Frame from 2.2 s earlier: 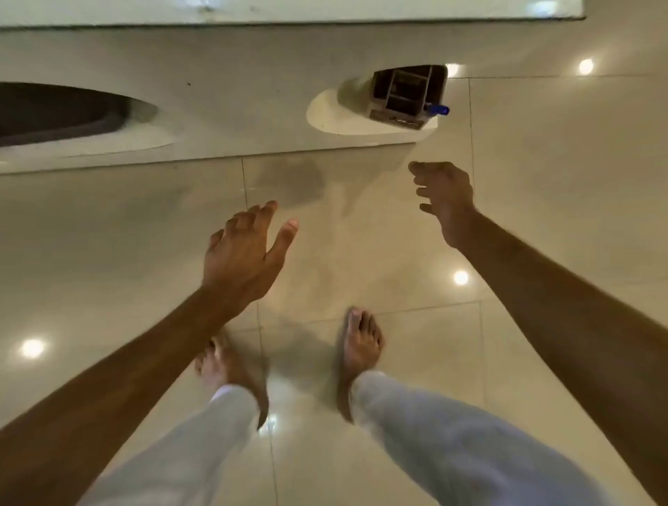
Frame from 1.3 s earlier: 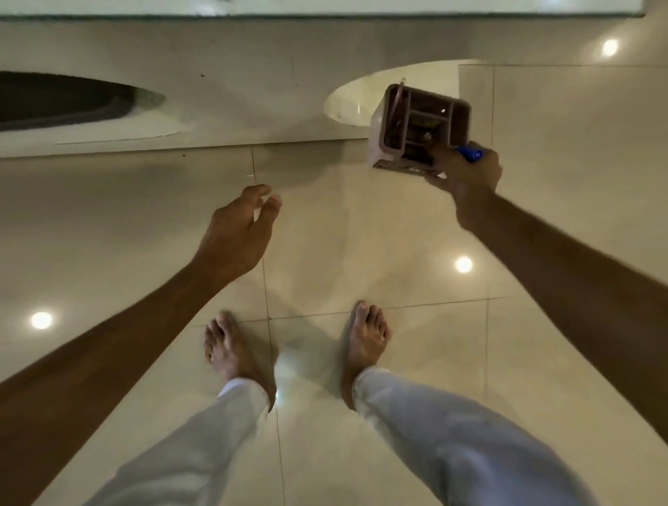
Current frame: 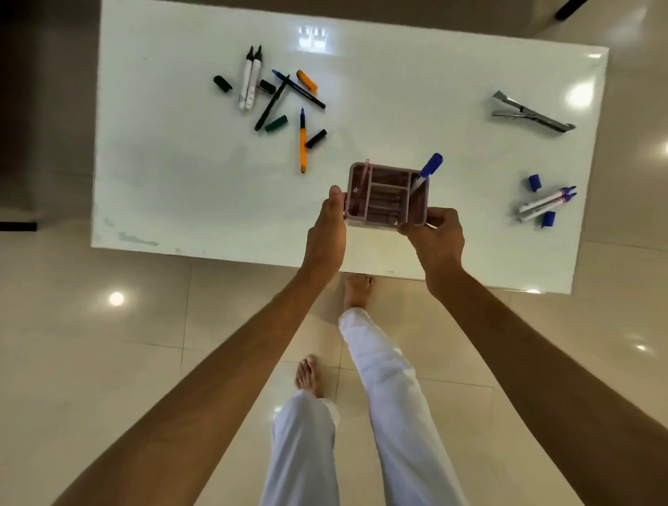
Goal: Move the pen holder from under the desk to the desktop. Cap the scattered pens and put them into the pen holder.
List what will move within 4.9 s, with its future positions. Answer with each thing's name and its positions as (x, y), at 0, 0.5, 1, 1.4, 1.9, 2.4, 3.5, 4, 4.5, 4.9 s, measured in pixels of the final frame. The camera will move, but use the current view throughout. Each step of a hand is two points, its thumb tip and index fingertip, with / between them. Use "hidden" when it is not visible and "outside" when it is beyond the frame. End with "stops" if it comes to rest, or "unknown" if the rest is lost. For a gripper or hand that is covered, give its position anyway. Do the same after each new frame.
pink compartment pen holder: (387, 196) (380, 168) stops
orange ballpoint pen: (303, 143) (303, 143) (303, 143) (300, 138) (338, 102) (416, 84) (405, 136) (398, 152) (373, 181) (357, 188)
orange pen cap: (307, 80) (307, 80) (307, 80) (307, 80) (307, 80) (315, 86) (336, 104) (328, 124) (317, 150) (336, 172)
black pen with blue tip: (300, 90) (300, 90) (300, 90) (300, 90) (300, 90) (300, 90) (293, 50) outside stops
left hand: (334, 190)/(353, 199) (328, 163)/(343, 174) (263, 145)/(272, 147) (248, 89)/(245, 86) (278, 74)/(273, 65) (306, 83)/(302, 65) (329, 99)/(327, 90) (351, 121)/(361, 121) (341, 156)/(346, 156) (361, 165)/(341, 171)
right hand: (400, 224)/(422, 213) (396, 210)/(423, 184) (342, 94)/(347, 91) (296, 135)/(307, 143) (335, 95)/(341, 108) (412, 80)/(418, 83) (408, 136)/(410, 139) (409, 150)/(409, 147) (381, 179)/(384, 176) (360, 183)/(361, 184)

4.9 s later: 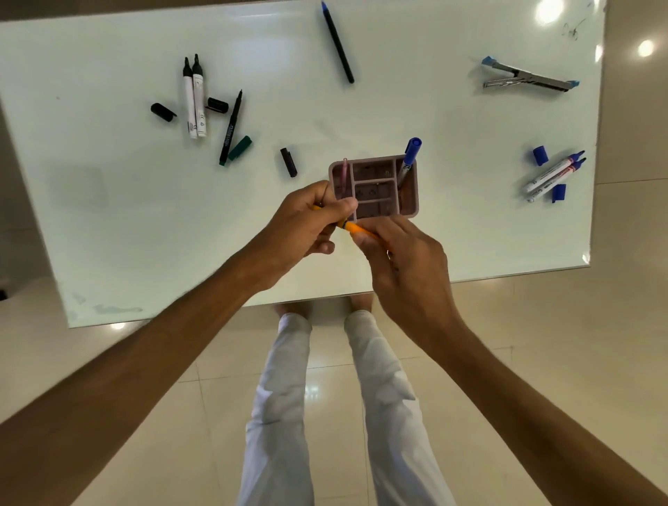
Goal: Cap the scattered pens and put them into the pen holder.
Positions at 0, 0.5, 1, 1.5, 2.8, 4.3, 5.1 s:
orange ballpoint pen: (354, 227) (278, 178) (333, 181) (346, 197) stops
orange pen cap: (326, 213) (223, 156) (319, 161) (336, 172) stops
black pen with blue tip: (338, 43) (396, 20) (406, 27) (432, 141) (315, 204) (320, 187) hidden
slim black pen cap: (288, 162) (288, 162) (288, 161) (288, 159) (249, 208) (307, 181) hidden
left hand: (354, 203)/(335, 221) (254, 142)/(237, 166) (340, 156)/(323, 167) (291, 160)/(270, 165) (274, 204)/(279, 201) (320, 175)/(310, 178) (202, 179)/(198, 181)
right hand: (360, 231)/(359, 224) (386, 52)/(411, 37) (419, 58)/(420, 60) (455, 188)/(452, 179) (357, 211)/(348, 201) (421, 175)/(417, 172) (258, 125)/(248, 117)

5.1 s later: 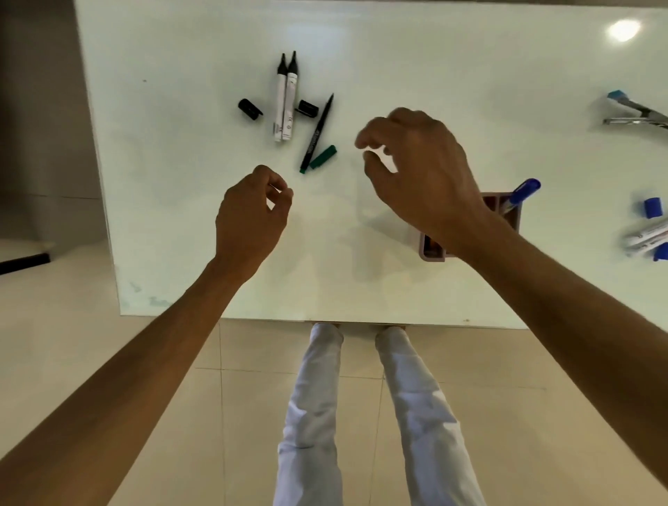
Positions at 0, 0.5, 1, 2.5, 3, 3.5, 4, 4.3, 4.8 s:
black fineliner pen with green end: (317, 134) (303, 156) (463, 40) (576, 236) (564, 252) (544, 262) (537, 266) (535, 265) (545, 275)
green pen cap: (324, 157) (324, 157) hidden (457, 202) (439, 204) (426, 206) (455, 212) (439, 209) (443, 203)
left hand: (287, 189)/(281, 190) (294, 190)/(287, 190) (342, 183)/(335, 153) (497, 210)/(491, 236) (490, 208)/(481, 240) (428, 178)/(434, 194) (450, 187)/(457, 197) (434, 186)/(438, 190) (435, 181)/(429, 179)
right hand: (375, 147)/(362, 135) (329, 136)/(321, 136) (491, 42)/(484, 51) (612, 242)/(583, 227) (594, 261)/(572, 243) (574, 271)/(554, 247) (570, 275)/(549, 252) (566, 275)/(549, 252) (575, 286)/(559, 262)

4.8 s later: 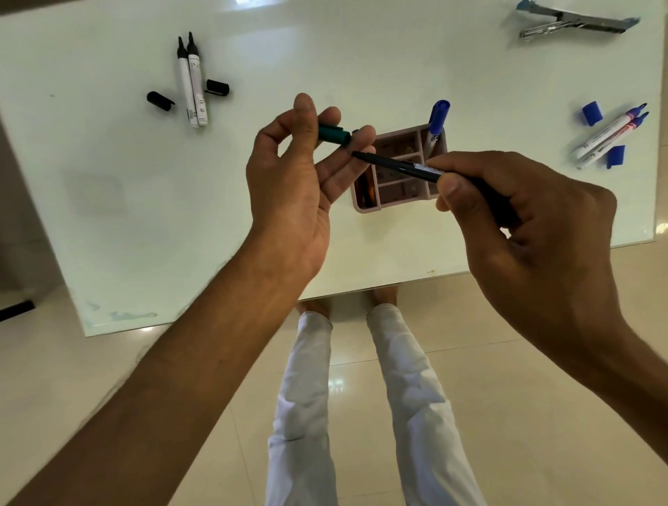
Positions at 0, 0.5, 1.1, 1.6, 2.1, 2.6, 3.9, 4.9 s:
black fineliner pen with green end: (423, 171) (426, 180) (420, 178) (406, 210) (336, 166) (357, 182) stops
green pen cap: (333, 135) (334, 148) (350, 152) (376, 196) (320, 141) (348, 165) stops
white marker with black tip: (197, 80) (197, 80) (197, 80) (197, 80) (197, 80) (197, 80) (207, 83) (293, 143)
black marker cap: (217, 88) (217, 88) (217, 88) (217, 88) (217, 88) (217, 88) (244, 120) (294, 146)
left hand: (310, 109)/(317, 115) (315, 120)/(319, 126) (343, 129)/(336, 129) (352, 176)/(363, 182) (304, 106)/(292, 112) (353, 154)/(328, 147) (242, 124)/(248, 113) (289, 156)/(285, 129)
right hand: (456, 176)/(444, 159) (459, 185)/(447, 168) (445, 188)/(436, 169) (416, 222)/(415, 198) (499, 178)/(501, 162) (477, 193)/(468, 188) (362, 138)/(350, 147) (284, 125)/(277, 132)

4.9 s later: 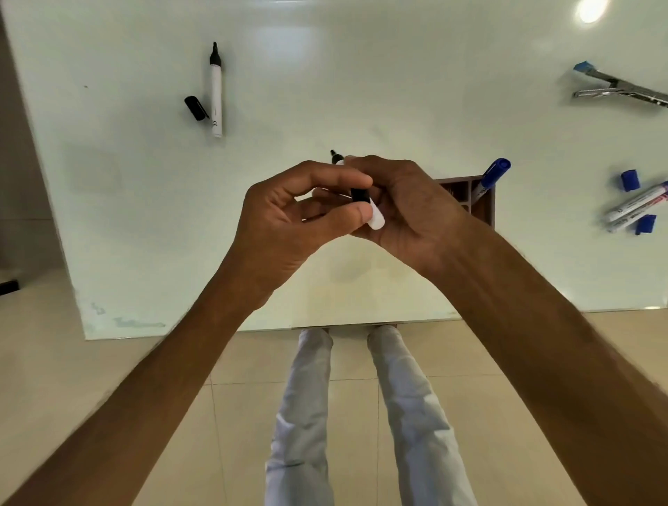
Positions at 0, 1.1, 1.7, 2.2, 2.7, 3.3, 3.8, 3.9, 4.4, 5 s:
white marker with black tip: (358, 191) (387, 250) (422, 284) (573, 193) (452, 185) (450, 193) stops
white marker with black tip: (216, 91) (216, 91) (216, 91) (216, 91) (216, 91) (299, 114) (131, 176) (115, 175) (140, 176) (266, 178)
black marker cap: (360, 195) (338, 219) (380, 250) (642, 177) (475, 176) (444, 193) stops
black marker cap: (196, 107) (196, 107) (196, 107) (196, 107) (196, 107) (196, 107) (196, 107) (196, 107) (196, 134) (313, 153)
left hand: (358, 209)/(360, 182) (317, 203)/(347, 208) (363, 234)/(382, 239) (298, 148)/(303, 150) (338, 123)/(294, 101) (303, 138)/(298, 137) (133, 202)/(129, 191) (124, 206)/(117, 193) (142, 200)/(139, 188) (254, 194)/(258, 182)
right hand: (348, 168)/(338, 173) (384, 246)/(378, 235) (388, 258)/(397, 259) (599, 171)/(589, 180) (460, 181)/(460, 174) (488, 147)/(483, 130) (186, 116)/(179, 85) (181, 117)/(166, 85) (195, 123)/(196, 121) (323, 145)/(317, 143)

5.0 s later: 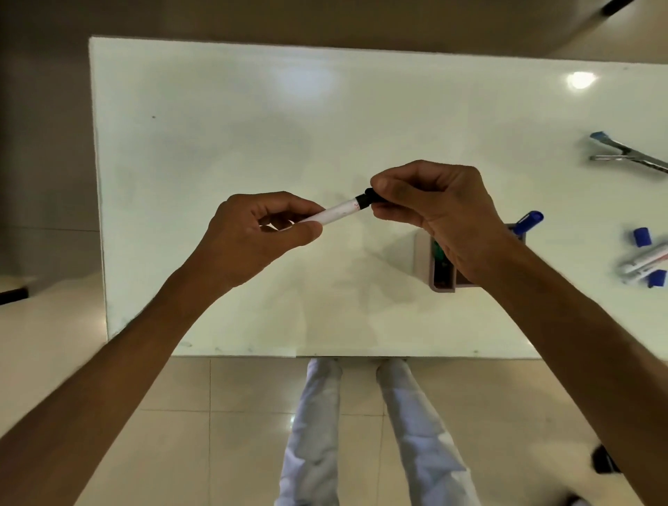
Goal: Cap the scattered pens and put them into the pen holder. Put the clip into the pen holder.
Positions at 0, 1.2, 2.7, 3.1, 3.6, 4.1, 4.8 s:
white marker with black tip: (332, 214) (597, 235) (462, 236) stops
black marker cap: (375, 195) (640, 229) (475, 233) stops
metal stapler with blue ends: (634, 155) (634, 155) (622, 178) (645, 218) (630, 265) (569, 299) (501, 278)
left hand: (316, 227)/(323, 216) (411, 197)/(434, 223) (531, 128)/(546, 161) (591, 132)/(590, 144) (664, 258)/(629, 270) (552, 269)/(555, 281) (419, 198)/(430, 215)
right hand: (387, 189)/(381, 187) (608, 213)/(616, 217) (642, 194)/(641, 196) outside outside (569, 323)/(603, 274) (496, 279)/(507, 256)

